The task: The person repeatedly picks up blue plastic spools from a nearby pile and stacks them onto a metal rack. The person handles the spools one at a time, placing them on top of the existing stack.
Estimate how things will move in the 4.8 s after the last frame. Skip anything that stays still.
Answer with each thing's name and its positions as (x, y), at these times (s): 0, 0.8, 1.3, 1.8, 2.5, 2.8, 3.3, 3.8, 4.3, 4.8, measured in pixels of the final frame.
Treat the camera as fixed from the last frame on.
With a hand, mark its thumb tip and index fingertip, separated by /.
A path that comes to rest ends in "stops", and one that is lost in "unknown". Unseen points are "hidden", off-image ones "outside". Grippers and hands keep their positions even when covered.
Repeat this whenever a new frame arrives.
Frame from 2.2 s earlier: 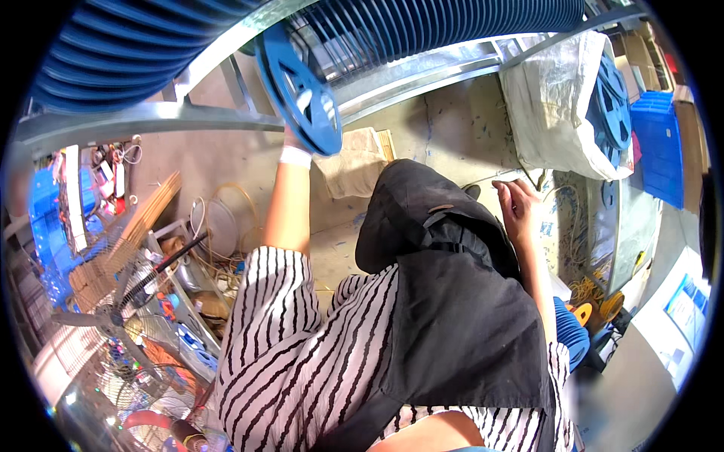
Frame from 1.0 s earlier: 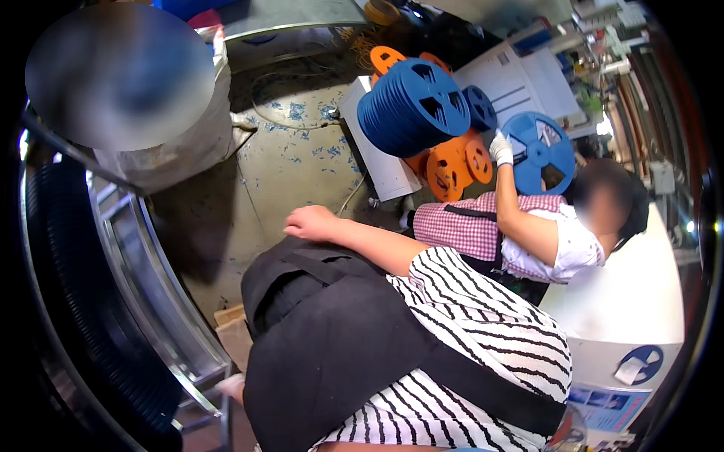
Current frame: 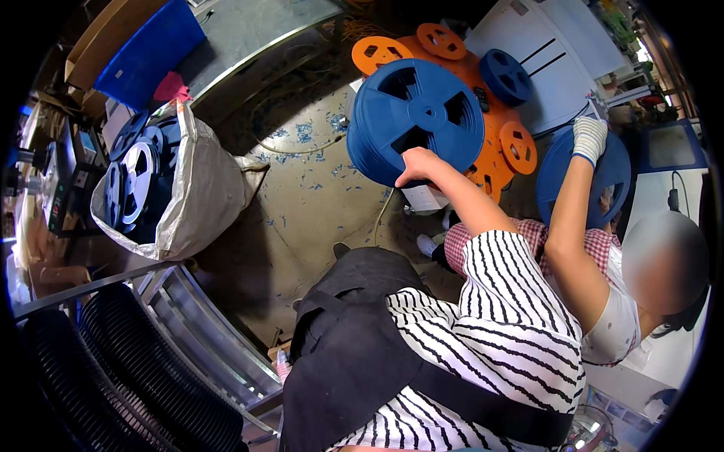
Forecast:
stack of blue plastic spools: (423, 115) (421, 113) (433, 103) (253, 260) (243, 377) (246, 371) (243, 388) (256, 368) (240, 393) (226, 400)
blue plastic spool: hidden hidden hidden hidden (243, 366) (245, 361) (238, 377) (234, 412) (242, 423) (249, 427)
blue plastic spool: hidden hidden hidden hidden hidden hidden (247, 371) (259, 357) (249, 373) hidden
left hand: (270, 348)/(272, 346) (280, 350)/(281, 346) (288, 345)/(289, 341) (277, 351)/(277, 345) (251, 410)/(240, 401) (253, 387)/(237, 378) (254, 394)/(236, 374) (248, 428)/(242, 401) (267, 432)/(251, 406) (277, 428)/(261, 406)
right hand: (401, 186)/(410, 166) (395, 171)/(397, 150) (419, 154)/(423, 133) (332, 261)/(320, 239) (266, 342)/(271, 346) (269, 340)/(272, 342) (259, 366)/(258, 355) (262, 328)/(265, 337) (247, 382)/(248, 357) (242, 393)/(240, 375)

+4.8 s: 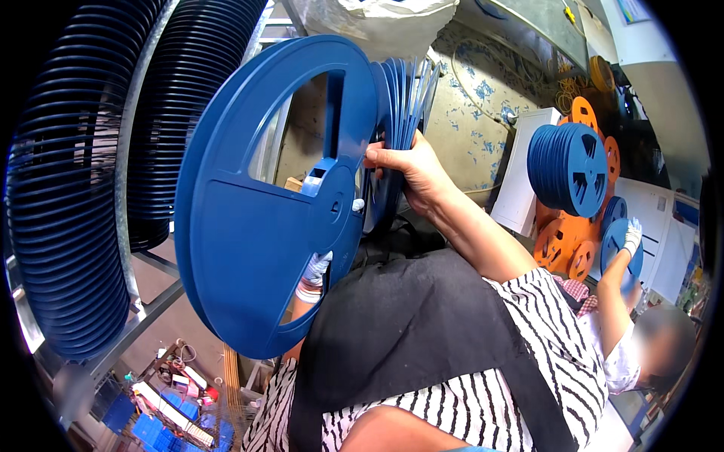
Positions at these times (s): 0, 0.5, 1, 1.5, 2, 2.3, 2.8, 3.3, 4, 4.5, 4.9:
stack of blue plastic spools: (396, 127) (402, 128) (399, 127) (381, 150) (365, 150) (371, 147) (380, 153) (358, 141) (370, 149) (395, 152) (424, 143)
blue plastic spool: (288, 198) (285, 191) (278, 194) (266, 252) (197, 234) (187, 216) (183, 205) hidden hidden hidden hidden
blue plastic spool: hidden hidden hidden (371, 152) (355, 151) (361, 147) (369, 155) (351, 140) (361, 146) (327, 161) (269, 184)
blue plastic spool: hidden hidden hidden hidden hidden hidden hidden hidden hidden (376, 156) (406, 147)
left hand: (335, 231)/(338, 191) (340, 228)/(343, 195) (340, 228)/(341, 199) (274, 266)/(276, 257) (201, 231)/(204, 227) (177, 215)/(180, 209) (175, 209)/(175, 195) (254, 222)/(255, 213) (300, 191)/(278, 169) (331, 190)/(307, 151) (253, 228)/(310, 176)
right hand: (372, 151)/(380, 139) (374, 154)/(381, 139) (374, 150)/(378, 137) (421, 119)/(412, 126) (409, 113)/(401, 122) (418, 117)/(410, 124) (431, 129)/(420, 136) (489, 120)/(451, 136) (500, 133)/(463, 146) (444, 151)/(411, 151) (441, 154)/(435, 144)

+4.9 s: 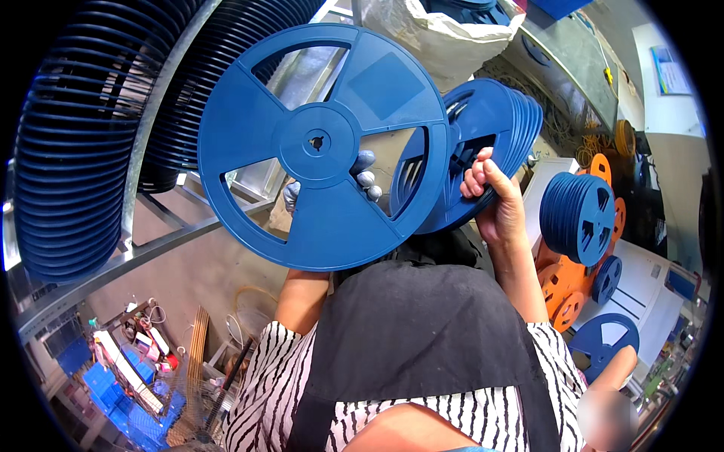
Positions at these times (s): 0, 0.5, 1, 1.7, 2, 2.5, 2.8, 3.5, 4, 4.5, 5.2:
stack of blue plastic spools: (475, 149) (462, 139) (458, 140) (453, 137) (455, 125) (437, 148) (433, 153) (415, 153) (417, 151) (427, 145) (416, 120)
blue plastic spool: (320, 145) hidden hidden hidden hidden (275, 195) (275, 207) (255, 234) (215, 192) (204, 164) hidden
blue plastic spool: (458, 149) hidden hidden hidden hidden (427, 146) (421, 151) (406, 151) (408, 148) (418, 142) (404, 116)
right hand: (490, 162)/(483, 154) (436, 155)/(443, 145) (430, 158)/(440, 147) (425, 156)/(434, 146) (426, 153)/(435, 144) (455, 147)/(458, 141) (462, 146)/(461, 140) (451, 135)/(450, 130) (458, 133)/(456, 129) (462, 140)/(459, 131) (525, 132)/(494, 138)

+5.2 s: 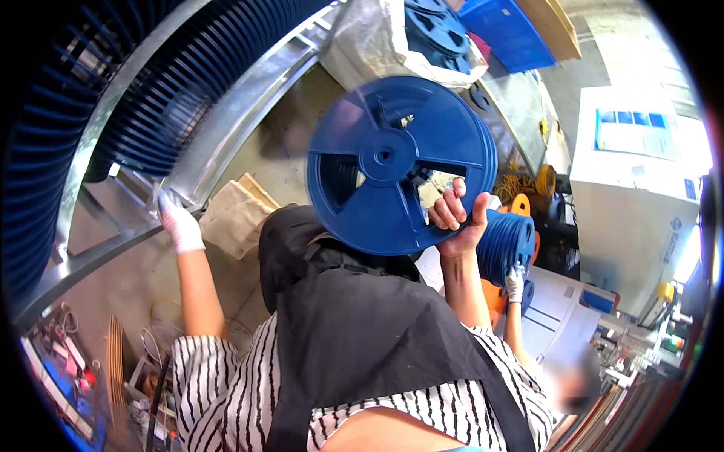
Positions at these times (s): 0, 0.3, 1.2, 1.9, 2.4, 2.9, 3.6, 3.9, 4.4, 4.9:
stack of blue plastic spools: (398, 164) (382, 159) (418, 176) (446, 184) (429, 195) (411, 192) (379, 184) (386, 185) (393, 188) (404, 175)
blue plastic spool: (388, 157) (380, 154) (390, 170) (327, 169) (309, 168) (264, 181) (187, 247) (143, 190) (136, 153) hidden
blue plastic spool: hidden hidden hidden hidden (418, 192) (398, 192) (367, 182) (378, 181) (383, 185) (393, 169)
left hand: (161, 187)/(164, 178) (221, 195)/(212, 179) (391, 209)/(353, 154) (312, 197)/(350, 181) (306, 184)/(339, 170) (261, 206)/(292, 182) (198, 249)/(207, 244) (149, 188)/(153, 184) (123, 148)/(131, 130) (157, 184)/(161, 178)
right hand: (491, 193)/(465, 193) (500, 191)/(475, 199) (489, 218)/(444, 214) (433, 201)/(436, 191) (438, 204)/(439, 192) (439, 186)/(429, 191) (411, 175)/(404, 177) (427, 180)/(422, 177) (434, 189)/(426, 189) (491, 205)/(461, 205)

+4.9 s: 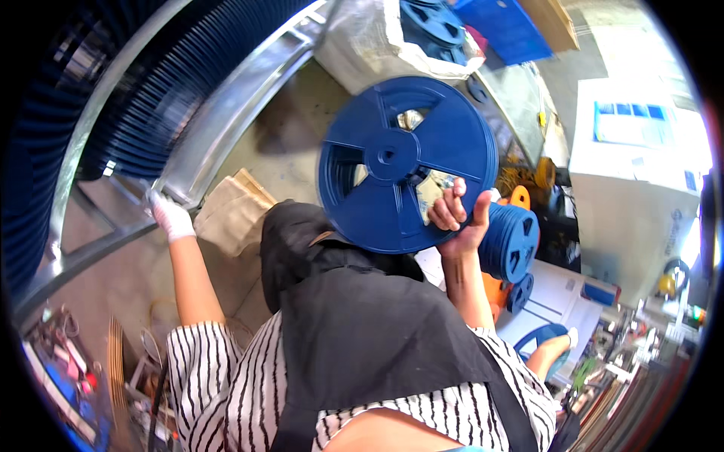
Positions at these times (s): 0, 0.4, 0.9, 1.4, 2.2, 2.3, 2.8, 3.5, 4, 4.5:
stack of blue plastic spools: (403, 163) (388, 154) (393, 159) (395, 160) (415, 165) (423, 164) (427, 173) (433, 183) (414, 166) (397, 153)
blue plastic spool: (391, 157) (389, 148) (393, 155) (394, 159) (382, 164) (380, 161) (292, 147) (280, 137) (242, 172) (177, 230)
blue plastic spool: hidden hidden hidden hidden hidden hidden (416, 169) (425, 179) (406, 164) (389, 152)
left hand: (150, 183)/(155, 177) (215, 195)/(211, 185) (263, 178)/(250, 152) (327, 157)/(316, 122) (368, 191)/(336, 139) (371, 192)/(337, 147) (284, 172)/(322, 161) (267, 154)/(302, 137) (234, 193)/(263, 163) (187, 232)/(190, 227)
right hand: (494, 192)/(463, 193) (503, 185)/(483, 193) (502, 192)/(481, 201) (503, 193)/(485, 204) (469, 194)/(414, 188) (446, 204)/(395, 191) (466, 183)/(440, 180) (471, 185)/(457, 185) (455, 161)/(439, 164) (440, 149)/(424, 153)

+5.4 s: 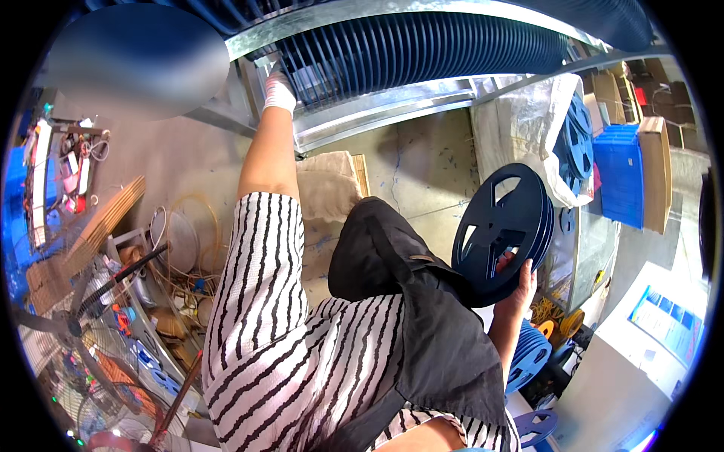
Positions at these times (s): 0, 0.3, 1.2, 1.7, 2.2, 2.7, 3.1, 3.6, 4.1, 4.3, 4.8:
stack of blue plastic spools: (501, 233) (515, 236) (485, 226) (545, 264) (519, 285) (504, 260) (501, 252) (501, 240) (497, 229) (495, 232) (498, 195)
blue plastic spool: (494, 231) (509, 233) (492, 207) (509, 226) (455, 187) (443, 175) (394, 165) (292, 118) (277, 80) (276, 78) hidden
left hand: (286, 61)/(299, 53) (279, 71)/(287, 64) (388, 160)/(391, 134) (490, 243)/(484, 194) (438, 202)/(467, 200) (429, 188)/(460, 184) (387, 181)/(415, 179) (292, 125)/(302, 126) (270, 61)/(282, 57) (265, 60)/(279, 50) (298, 116)/(294, 105)
right hand: (531, 260)/(522, 255) (547, 278)/(535, 266) (544, 284)/(539, 265) (535, 304)/(518, 266) (533, 290)/(522, 278) (534, 287)/(521, 273) (534, 277)/(521, 262) (544, 260)/(529, 246) (538, 254)/(523, 242) (533, 261)/(518, 249) (544, 267)/(535, 246)

